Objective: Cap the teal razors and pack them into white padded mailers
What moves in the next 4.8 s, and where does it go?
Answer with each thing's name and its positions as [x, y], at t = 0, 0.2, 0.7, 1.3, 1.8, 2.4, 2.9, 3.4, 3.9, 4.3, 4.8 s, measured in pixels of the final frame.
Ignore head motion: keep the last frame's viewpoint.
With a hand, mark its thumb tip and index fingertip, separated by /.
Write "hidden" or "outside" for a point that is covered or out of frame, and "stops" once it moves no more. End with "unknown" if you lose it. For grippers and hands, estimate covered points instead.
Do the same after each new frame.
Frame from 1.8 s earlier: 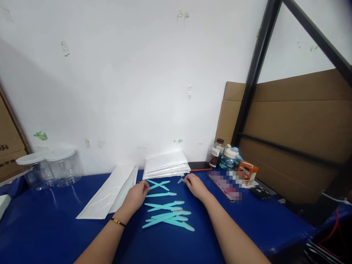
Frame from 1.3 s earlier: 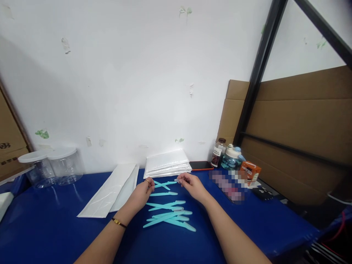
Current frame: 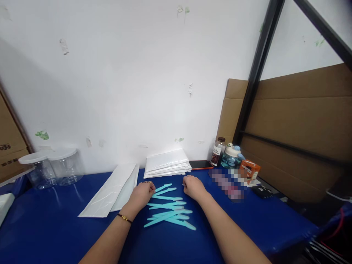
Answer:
white padded mailer: [108, 191] [108, 191] [108, 191] [108, 191] [108, 191] [108, 191] [114, 188] [140, 191] [150, 192] [156, 193] [150, 192]
bunch of teal razors: [169, 213] [169, 213] [169, 213] [174, 209] [175, 204] [181, 181] [188, 181] [188, 166] [188, 146] [176, 150] [168, 156]
left hand: [153, 191]/[154, 191] [153, 191]/[153, 193] [156, 189]/[155, 191] [169, 221]/[168, 193] [165, 214]/[167, 204] [180, 201]/[175, 179] [124, 188]/[107, 176] [141, 186]/[152, 181] [152, 189]/[162, 186] [149, 201]/[170, 204] [142, 199]/[164, 193]
right hand: [187, 186]/[184, 185] [182, 181]/[184, 179] [178, 179]/[182, 177] [181, 177]/[181, 175] [185, 171]/[182, 173] [173, 178]/[169, 183] [176, 178]/[178, 179] unknown

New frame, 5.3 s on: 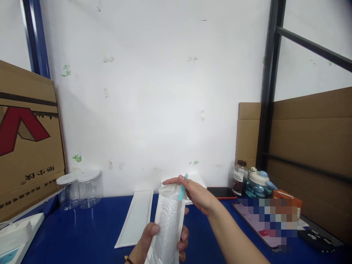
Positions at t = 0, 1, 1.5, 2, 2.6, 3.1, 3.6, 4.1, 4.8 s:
white padded mailer: [168, 227] [171, 225] [183, 178] stops
white padded mailer: [136, 217] [136, 217] [136, 217] [147, 218] [161, 219] [169, 211] [185, 200] [212, 200] [181, 230]
bunch of teal razors: hidden hidden hidden hidden hidden hidden [203, 217] [195, 215] [198, 231]
left hand: [158, 229]/[186, 214] [172, 221]/[179, 227] [152, 195]/[154, 193] unknown
right hand: [181, 175]/[169, 181] [192, 204]/[181, 189] [199, 175]/[198, 173] [201, 170]/[203, 163] [188, 213]/[185, 212] [201, 216]/[191, 214] [199, 200]/[189, 203] [195, 201]/[194, 209] [195, 220]/[196, 218]

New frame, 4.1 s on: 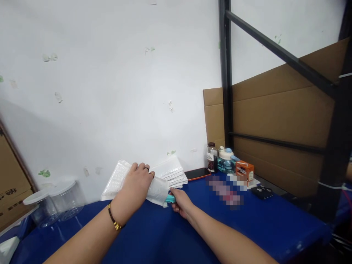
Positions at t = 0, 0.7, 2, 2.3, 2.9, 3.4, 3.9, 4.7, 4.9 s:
white padded mailer: [137, 187] [142, 214] hidden [118, 220] [132, 193] [138, 196] [136, 205] [150, 238] [157, 240]
bunch of teal razors: [170, 199] [173, 211] [164, 208] [170, 209] stops
left hand: [145, 182]/[153, 177] [137, 226]/[146, 207] unknown
right hand: [171, 188]/[170, 194] [170, 203]/[174, 201] [172, 210]/[170, 202] [170, 202]/[168, 193] [179, 197]/[174, 195] [168, 200]/[166, 198] [180, 191]/[179, 192] [183, 191]/[183, 193] [181, 192]/[183, 194]

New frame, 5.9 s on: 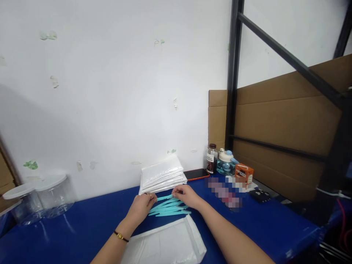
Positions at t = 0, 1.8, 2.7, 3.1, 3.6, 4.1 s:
white padded mailer: [163, 245] [163, 245] [106, 219] [104, 222] stops
left hand: [156, 198]/[156, 203] [152, 201]/[151, 202] [102, 204]/[103, 195] [155, 200]/[157, 201] [147, 201]/[148, 200] [153, 207]/[152, 210]
right hand: [175, 193]/[173, 195] [185, 198]/[186, 196] [185, 200]/[185, 198] [172, 201]/[171, 200] [180, 195]/[180, 196] [175, 205]/[175, 204]

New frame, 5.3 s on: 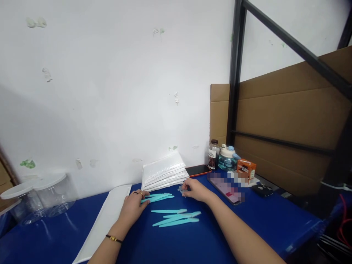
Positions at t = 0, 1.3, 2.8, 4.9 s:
left hand: [149, 200]/[150, 198] [164, 220]/[161, 219] [149, 199]/[148, 201] unknown
right hand: [183, 197]/[183, 193] [184, 216]/[184, 213] [189, 195]/[189, 193] [193, 186]/[193, 189]

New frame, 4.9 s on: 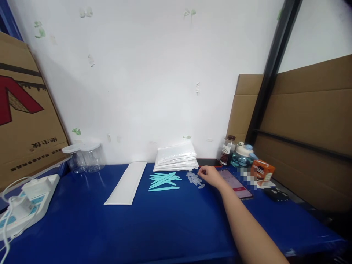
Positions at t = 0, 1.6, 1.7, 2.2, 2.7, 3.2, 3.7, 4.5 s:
teal razor: [164, 188] [164, 188] [164, 188] [172, 186] [174, 188] [173, 195] stops
clear razor cap: hidden hidden hidden [185, 184] [182, 188] [182, 194] stops
clear razor cap: hidden hidden hidden hidden hidden hidden [191, 180] [181, 185]
right hand: [200, 174]/[200, 176] [203, 187]/[202, 186] [201, 189]/[200, 187] [187, 189]/[185, 186] [182, 191]/[181, 189] [199, 177]/[197, 178] [195, 184]/[194, 185] [185, 186]/[183, 186]

